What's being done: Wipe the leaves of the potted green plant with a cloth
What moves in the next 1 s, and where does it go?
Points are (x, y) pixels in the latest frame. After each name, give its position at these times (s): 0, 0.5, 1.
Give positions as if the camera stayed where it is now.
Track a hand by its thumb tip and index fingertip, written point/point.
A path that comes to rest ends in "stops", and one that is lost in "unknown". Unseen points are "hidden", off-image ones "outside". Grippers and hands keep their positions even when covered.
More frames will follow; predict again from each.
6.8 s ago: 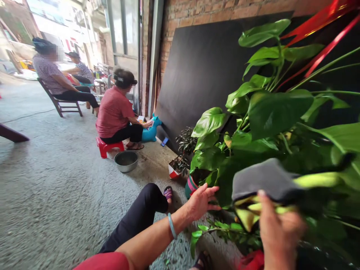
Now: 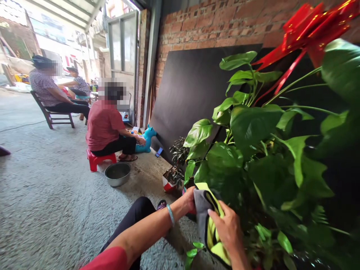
gray and yellow-green cloth: (209, 222) (213, 241) (246, 176)
right hand: (211, 204)/(211, 202) (217, 234)/(219, 233) (241, 177)/(247, 181)

